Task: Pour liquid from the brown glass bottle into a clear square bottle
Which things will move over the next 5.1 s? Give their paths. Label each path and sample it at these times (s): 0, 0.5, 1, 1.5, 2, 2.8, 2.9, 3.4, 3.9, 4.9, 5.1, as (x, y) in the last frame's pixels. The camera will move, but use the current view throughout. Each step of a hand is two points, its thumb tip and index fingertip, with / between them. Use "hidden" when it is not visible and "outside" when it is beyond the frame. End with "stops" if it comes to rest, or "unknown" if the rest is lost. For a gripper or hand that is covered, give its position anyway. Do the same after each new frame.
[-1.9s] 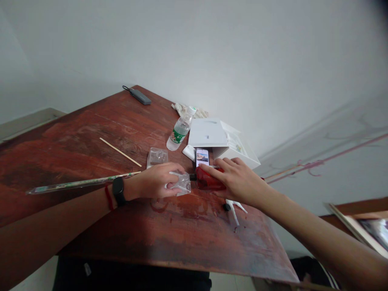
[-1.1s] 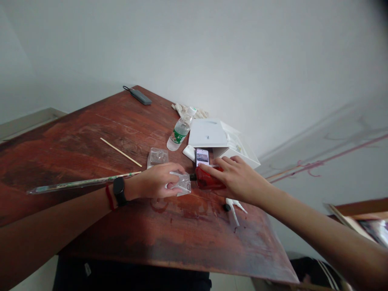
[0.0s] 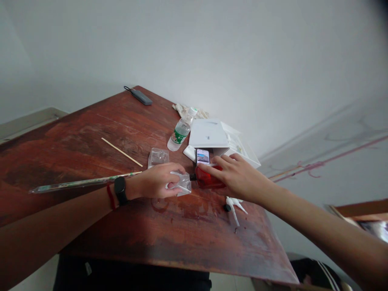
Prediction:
brown glass bottle: (210, 177) (209, 177) (209, 177) (209, 176) (207, 175) (206, 175) (206, 175) (206, 174) (204, 174) (202, 173) (201, 173)
left hand: (181, 191)/(178, 189) (181, 191)/(175, 190) (181, 191)/(172, 191) (181, 191)/(169, 191) (179, 190)/(169, 191) (179, 191)/(169, 190) (179, 191)/(168, 190) (179, 190)/(168, 190) (176, 190)/(165, 189) stops
right hand: (216, 179)/(199, 165) (215, 179)/(198, 165) (210, 184)/(197, 165) (210, 183)/(197, 164) (208, 183)/(196, 164) (208, 180)/(193, 163) (208, 180)/(193, 163) (208, 180)/(193, 164) (205, 179)/(192, 163) (201, 174)/(188, 163) (201, 173)/(187, 162)

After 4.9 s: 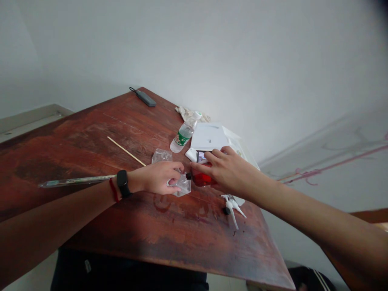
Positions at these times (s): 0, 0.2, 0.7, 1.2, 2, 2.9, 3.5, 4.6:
brown glass bottle: (204, 175) (204, 175) (204, 174) (203, 174) (204, 175) (204, 179) (201, 184) (207, 186)
right hand: (204, 176)/(191, 164) (204, 175)/(191, 164) (203, 174)/(189, 163) (202, 173)/(188, 163) (204, 184)/(191, 163) (204, 190)/(198, 167) (195, 195)/(203, 171) (200, 201)/(209, 174)

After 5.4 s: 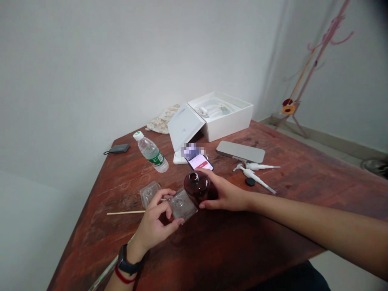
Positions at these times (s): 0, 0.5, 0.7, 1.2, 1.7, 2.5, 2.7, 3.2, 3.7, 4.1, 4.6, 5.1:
clear square bottle: (181, 207) (182, 207) (182, 207) (182, 208) (181, 211) (187, 217) (187, 217) (186, 216) (186, 217) (186, 216) (187, 219) (184, 225)
left hand: (180, 216)/(168, 222) (180, 217)/(168, 222) (179, 218)/(168, 222) (183, 225)/(174, 191) (181, 222)/(176, 195) (186, 234)/(185, 204) (186, 235)/(185, 203) (187, 242)/(183, 198) (189, 240)/(183, 199) (190, 239)/(183, 201) (184, 235)/(184, 203) (188, 245)/(181, 205)
right hand: (201, 209)/(193, 172) (201, 209)/(194, 172) (201, 209)/(194, 172) (202, 209)/(194, 171) (201, 202)/(198, 162) (200, 200)/(192, 170) (201, 201)/(192, 170) (200, 198)/(196, 167) (222, 172)/(223, 193) (216, 188)/(231, 202) (211, 189)/(227, 201) (212, 231)/(193, 205)

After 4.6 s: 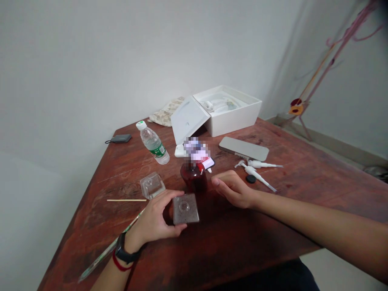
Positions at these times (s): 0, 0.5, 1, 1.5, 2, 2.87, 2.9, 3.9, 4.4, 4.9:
brown glass bottle: (194, 176) (194, 176) (194, 176) (194, 176) (194, 176) (194, 176) (194, 176) (182, 193) (179, 190) (177, 192)
clear square bottle: (186, 210) (183, 215) (191, 219) (193, 217) (195, 216) (229, 157) (230, 155) (222, 163) (208, 174) (205, 176)
left hand: (182, 224)/(184, 194) (186, 234)/(181, 196) (193, 253)/(184, 199) (195, 251)/(182, 199) (194, 255)/(184, 199) (181, 199)/(176, 180) (182, 199)/(176, 179) (188, 213)/(172, 174) (187, 206)/(171, 174) (187, 203)/(170, 170)
right hand: (213, 182)/(227, 195) (210, 222)/(193, 197) (210, 249)/(189, 194) (207, 246)/(193, 196) (208, 242)/(195, 200) (238, 165)/(229, 137) (240, 165)/(231, 137) (230, 166)/(221, 149) (214, 184)/(205, 159) (209, 188)/(204, 162)

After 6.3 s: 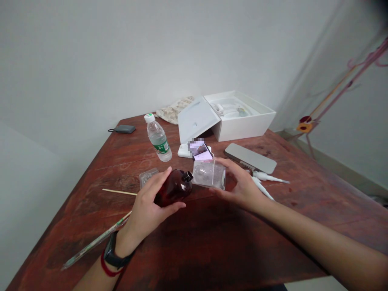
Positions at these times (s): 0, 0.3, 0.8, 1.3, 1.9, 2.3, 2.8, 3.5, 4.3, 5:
brown glass bottle: (173, 188) (173, 187) (174, 190) (176, 193) (179, 195) stops
clear square bottle: (210, 175) (209, 179) (210, 183) (215, 185) stops
left hand: (184, 203)/(171, 168) (182, 200)/(172, 168) (181, 200)/(176, 172) (185, 206)/(177, 174) (187, 207)/(179, 177) (187, 208)/(179, 178) stops
right hand: (209, 190)/(210, 161) (210, 194)/(208, 164) (213, 199)/(207, 167) (219, 198)/(212, 168) (220, 196)/(212, 168) (220, 196)/(211, 169) (222, 198)/(211, 169) (222, 200)/(210, 170) (222, 200)/(211, 170) (222, 199)/(218, 176)

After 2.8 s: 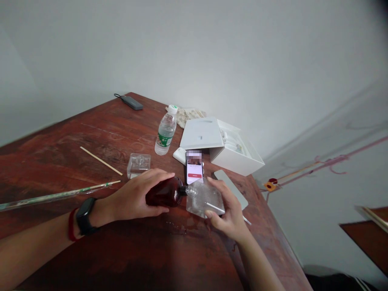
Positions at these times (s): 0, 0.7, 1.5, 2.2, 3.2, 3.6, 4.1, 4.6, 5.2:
right hand: (204, 211)/(206, 181) (205, 213)/(207, 183) (205, 213)/(208, 183) (205, 212)/(212, 191) (208, 218)/(211, 189) stops

